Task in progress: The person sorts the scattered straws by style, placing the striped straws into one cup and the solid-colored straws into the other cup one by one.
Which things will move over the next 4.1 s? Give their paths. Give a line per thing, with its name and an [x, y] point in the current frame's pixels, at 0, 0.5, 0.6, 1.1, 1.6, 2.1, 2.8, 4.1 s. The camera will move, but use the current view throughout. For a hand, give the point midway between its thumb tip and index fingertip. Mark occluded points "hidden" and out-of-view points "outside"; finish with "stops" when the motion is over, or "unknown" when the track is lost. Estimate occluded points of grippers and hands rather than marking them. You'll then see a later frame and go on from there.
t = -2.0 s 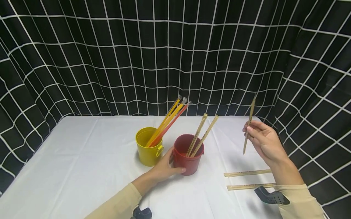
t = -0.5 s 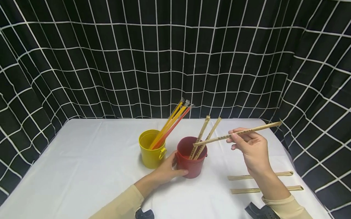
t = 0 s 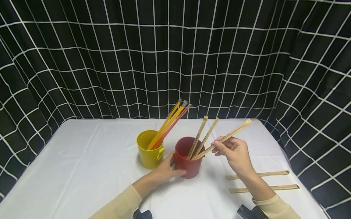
brown paper-wrapped straw: [220, 141] [214, 147] [213, 148] [204, 148] stops
brown paper-wrapped straw: [258, 175] [258, 175] [258, 175] [258, 175] [258, 175] [258, 175] [257, 176] [252, 158]
right hand: [218, 139] [214, 141] [215, 141] [218, 138] [232, 134] [240, 152] [246, 169] [244, 150]

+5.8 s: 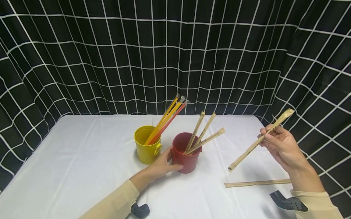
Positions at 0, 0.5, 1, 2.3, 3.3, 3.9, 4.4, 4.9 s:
brown paper-wrapped straw: [261, 139] [261, 133] [251, 124] [208, 137] [202, 139] stops
right hand: [263, 131] [262, 126] [254, 119] [213, 135] [229, 129] [247, 162] [258, 178] [258, 172]

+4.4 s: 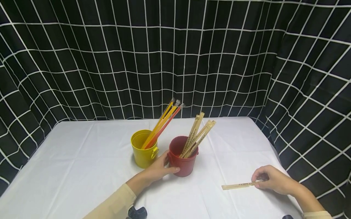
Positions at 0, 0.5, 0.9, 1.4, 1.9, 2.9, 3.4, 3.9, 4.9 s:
brown paper-wrapped straw: [256, 183] [253, 177] [250, 166] [245, 149] [241, 141] [234, 121] [218, 126] [206, 134] [198, 145]
right hand: [254, 177] [253, 172] [249, 161] [245, 148] [240, 142] [227, 128] [214, 129] [207, 132] [204, 139]

